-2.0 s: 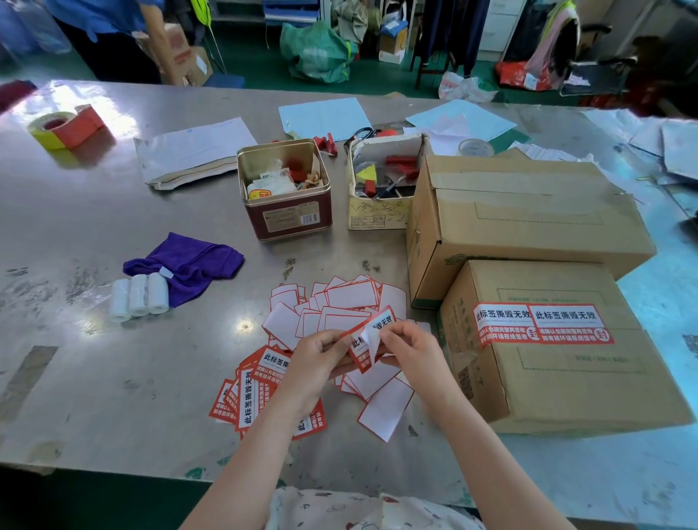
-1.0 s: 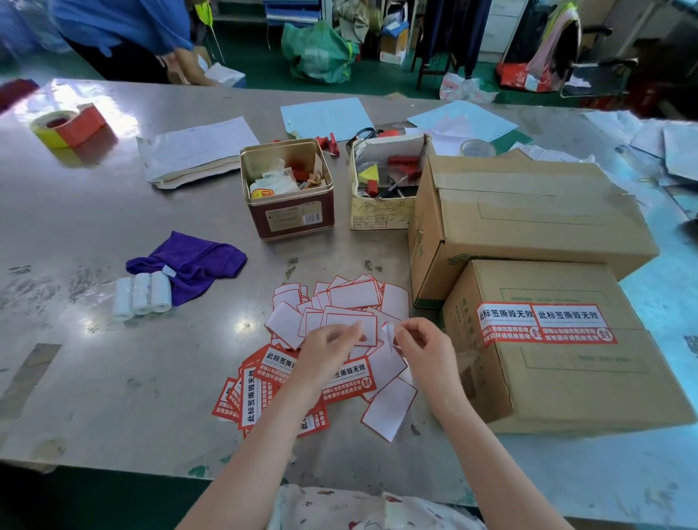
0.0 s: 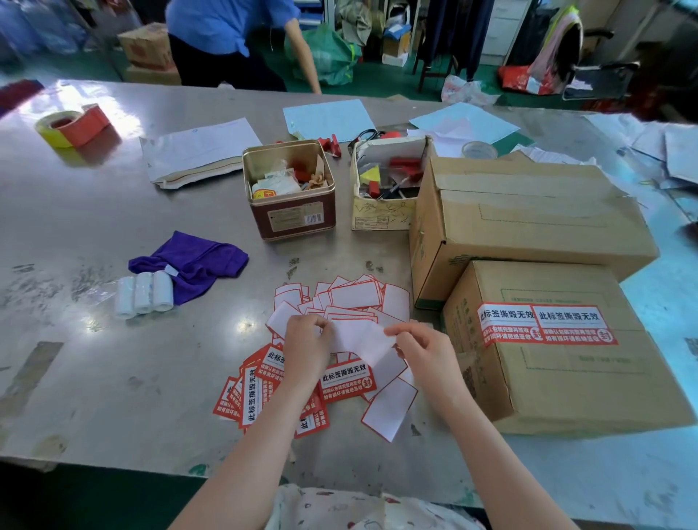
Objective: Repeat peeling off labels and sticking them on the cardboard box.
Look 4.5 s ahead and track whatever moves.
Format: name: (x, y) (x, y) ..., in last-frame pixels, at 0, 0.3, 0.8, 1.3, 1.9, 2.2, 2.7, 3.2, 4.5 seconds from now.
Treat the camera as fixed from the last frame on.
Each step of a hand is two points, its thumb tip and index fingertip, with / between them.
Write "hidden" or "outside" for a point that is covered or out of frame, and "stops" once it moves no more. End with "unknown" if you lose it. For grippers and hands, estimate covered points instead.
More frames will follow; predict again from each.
red and white seal label: (373, 342) (378, 328) (401, 323) (375, 309) (341, 282) (364, 275) (500, 270) (654, 304) (632, 321)
left hand: (327, 319)/(330, 323) (318, 309)/(320, 313) (315, 313)/(304, 303) (373, 311)/(360, 311) (310, 286)/(318, 290) (335, 273)/(344, 278) (431, 258)/(469, 271) (566, 285)/(567, 270) (615, 333)/(595, 312)
right hand: (400, 330)/(383, 327) (411, 328)/(394, 317) (417, 321)/(413, 308) (386, 308)/(380, 301) (391, 282)/(401, 276) (391, 259)/(387, 269) (561, 256)/(541, 269) outside (674, 307)/(669, 321)

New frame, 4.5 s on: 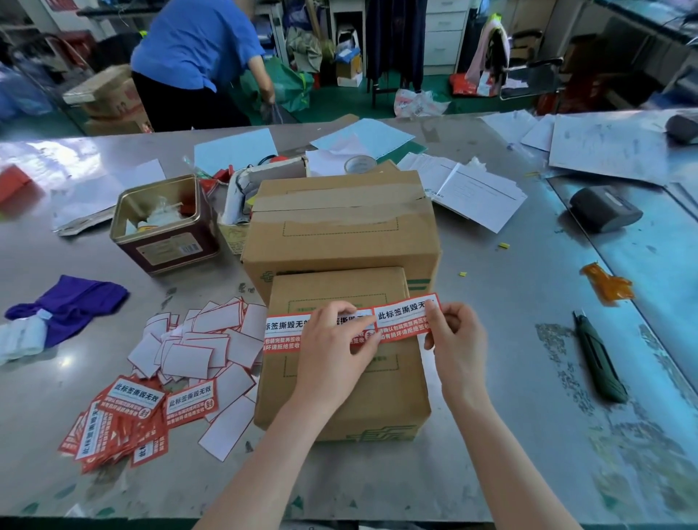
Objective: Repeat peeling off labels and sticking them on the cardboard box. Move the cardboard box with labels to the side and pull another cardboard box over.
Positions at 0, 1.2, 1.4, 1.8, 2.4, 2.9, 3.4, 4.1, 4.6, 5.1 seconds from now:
small cardboard box: (344, 355) (344, 355) (344, 355) (341, 355) (437, 365) (513, 335) (526, 328) (551, 321) stops
large cardboard box: (341, 229) (341, 229) (341, 229) (341, 229) (341, 229) (341, 229) (341, 229) (349, 243) (356, 276) (350, 307)
red and white seal label: (406, 318) (406, 323) (407, 323) (394, 321) (505, 338) (595, 312) (609, 300) (601, 300) stops
left hand: (378, 332)/(371, 313) (386, 329)/(371, 301) (374, 329)/(367, 313) (329, 322)/(324, 298) (414, 323)/(391, 293) (505, 284)/(481, 258) (442, 240)/(447, 229) (264, 250)/(253, 236) (251, 292)/(260, 275) (227, 351)/(246, 329)
right hand: (433, 300)/(429, 315) (437, 358)/(426, 358) (460, 311)/(449, 299) (401, 326)/(396, 312) (500, 347)/(503, 340) (591, 310)/(608, 293) (539, 277)/(543, 249) (407, 247)/(434, 221) (419, 281)/(451, 250) (422, 325)/(451, 295)

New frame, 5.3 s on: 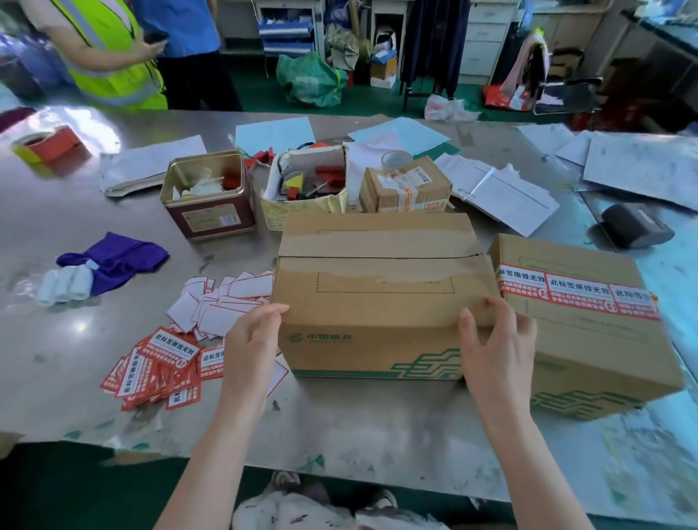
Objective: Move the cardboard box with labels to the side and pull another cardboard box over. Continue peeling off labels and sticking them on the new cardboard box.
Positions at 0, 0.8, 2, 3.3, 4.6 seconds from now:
large cardboard box: (381, 293) (411, 292) stops
thin stack of red and white labels: (213, 362) (213, 362) (209, 340) (176, 327) (214, 359)
left hand: (273, 312)/(292, 300) (202, 290)/(216, 280) (193, 339)/(199, 333) (179, 328)/(186, 328) (197, 351)/(192, 353)
right hand: (466, 310)/(486, 294) (238, 290)/(233, 285) (227, 333)/(224, 330) (166, 342)/(182, 340) (244, 294)/(233, 295)

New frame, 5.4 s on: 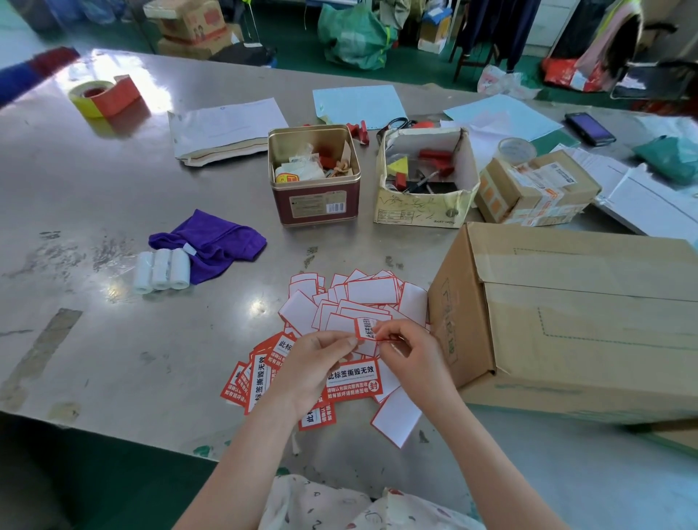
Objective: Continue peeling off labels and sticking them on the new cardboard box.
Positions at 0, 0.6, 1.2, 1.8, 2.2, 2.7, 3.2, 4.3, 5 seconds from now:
red and white seal label: (369, 329) (363, 338) (367, 344) (361, 352) (361, 353) (387, 282) (402, 296) (481, 282) (476, 285)
white label backing paper: hidden hidden hidden hidden hidden (344, 307) (358, 318) stops
left hand: (359, 337)/(368, 341) (359, 330)/(364, 330) (341, 325)/(352, 336) (356, 332)/(368, 345) (339, 338)/(347, 352) (324, 321)/(318, 317) (344, 289)/(340, 273) (463, 258)/(464, 277) (456, 265)/(462, 286)
right hand: (382, 343)/(375, 338) (368, 341)/(363, 337) (377, 334)/(370, 326) (364, 349)/(351, 330) (371, 338)/(373, 342) (402, 286)/(402, 274) (422, 275)/(414, 271) (537, 251)/(528, 265) (528, 256)/(523, 271)

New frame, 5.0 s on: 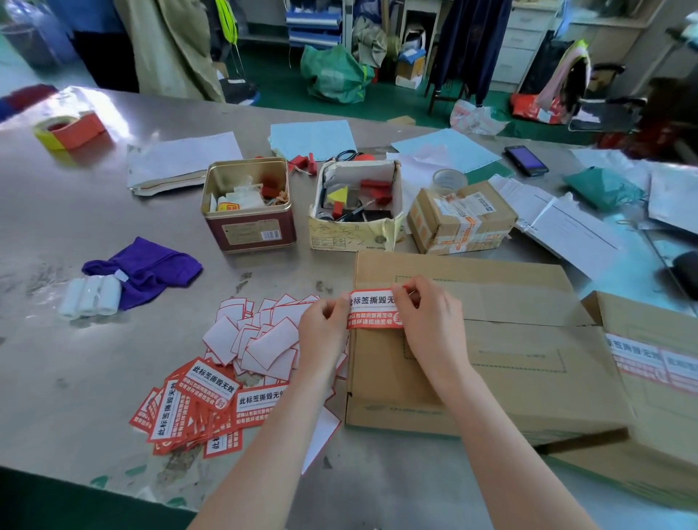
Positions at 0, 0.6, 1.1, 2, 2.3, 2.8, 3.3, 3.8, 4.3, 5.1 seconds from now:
thin stack of red and white labels: (261, 404) (261, 404) (261, 404) (261, 404) (261, 404) (261, 404) (265, 405) (268, 395) (270, 372) (247, 365)
left hand: (343, 290)/(353, 310) (341, 308)/(346, 285) (357, 324)/(368, 295) (431, 353)/(423, 311) (384, 355)/(396, 338) (245, 349)/(260, 336) (255, 402)/(257, 366) (260, 381)/(264, 378) (243, 372)/(255, 375) (248, 348)/(242, 366)
right hand: (398, 282)/(400, 296) (401, 283)/(402, 294) (414, 287)/(418, 274) (452, 300)/(444, 296) (431, 304)/(421, 301) (312, 312)/(306, 314) (293, 385)/(293, 381) (290, 382)/(288, 382) (302, 347)/(293, 340) (229, 385)/(257, 343)

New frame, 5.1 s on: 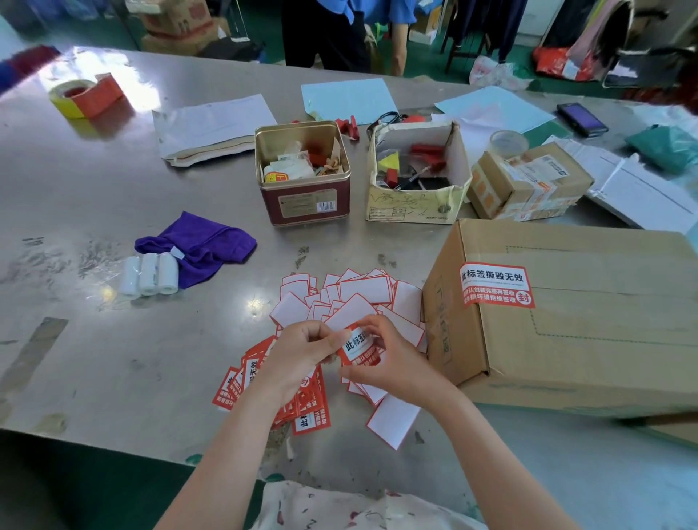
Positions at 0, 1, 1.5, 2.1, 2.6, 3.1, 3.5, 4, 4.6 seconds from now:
thin stack of red and white labels: (358, 345) (325, 381) stops
red and white seal label: hidden (385, 339) (376, 347) (368, 333) (359, 339) (359, 341) (366, 334) (373, 311) (410, 280)
white label backing paper: hidden hidden hidden hidden hidden hidden hidden (335, 319) (353, 326)
left hand: (353, 327)/(345, 346) (317, 361)/(304, 345) (361, 341)/(367, 345) (349, 334)/(353, 335) (353, 329)/(359, 329) (356, 330)/(362, 332) (345, 321)/(351, 327) (312, 318)/(312, 332) (343, 273)/(341, 279)
right hand: (337, 366)/(353, 321) (363, 348)/(376, 304) (355, 360)/(362, 307) (356, 352)/(361, 306) (369, 344)/(356, 328) (365, 346)/(357, 333) (383, 326)/(376, 336) (400, 299)/(388, 300) (433, 262)/(425, 265)

